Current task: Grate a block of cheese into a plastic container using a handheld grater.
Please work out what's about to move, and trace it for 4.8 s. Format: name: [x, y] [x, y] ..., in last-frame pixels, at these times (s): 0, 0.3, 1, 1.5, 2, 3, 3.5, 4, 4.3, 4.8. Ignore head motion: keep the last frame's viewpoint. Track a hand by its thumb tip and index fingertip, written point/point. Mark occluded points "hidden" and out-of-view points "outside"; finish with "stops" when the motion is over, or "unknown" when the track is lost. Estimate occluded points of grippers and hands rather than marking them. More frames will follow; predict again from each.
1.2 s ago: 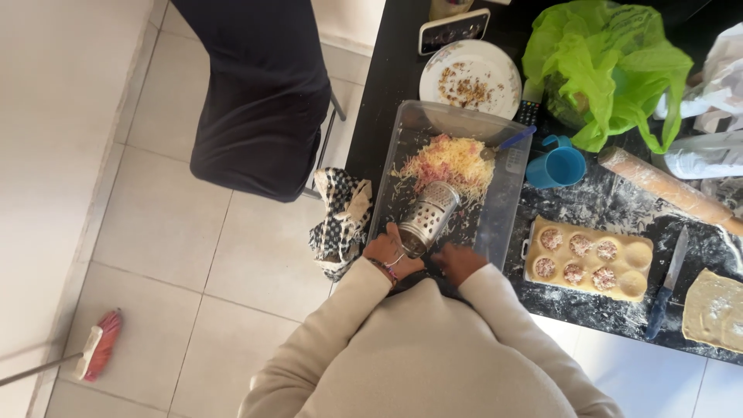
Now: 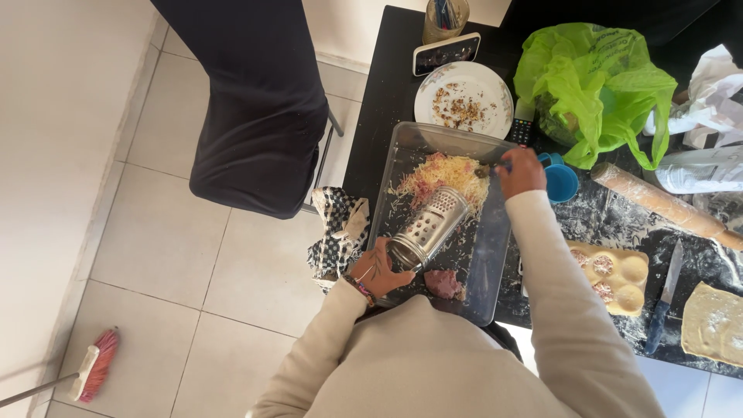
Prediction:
metal cylindrical grater: [431, 226] [440, 217] [445, 227] [444, 230] [440, 237] stops
blue-handled spoon: [497, 168] [517, 178] [496, 202] [492, 205] [488, 208] [492, 203] [484, 210] [491, 196] [491, 211] [490, 207]
left hand: [411, 277]/[387, 241] [416, 274]/[395, 225] [410, 282]/[398, 228] [419, 277]/[394, 234] [397, 266]/[398, 258] [390, 247]/[394, 246] [390, 247]/[395, 246] [390, 253]/[395, 242] stops
right hand: [499, 168]/[507, 158] [524, 174]/[529, 172] [509, 187]/[503, 183] [505, 191]/[496, 187] [499, 191]/[490, 189] [527, 191]/[514, 193] [514, 193]/[499, 199] [521, 187]/[512, 187] [515, 191]/[503, 198] [525, 192]/[512, 197]

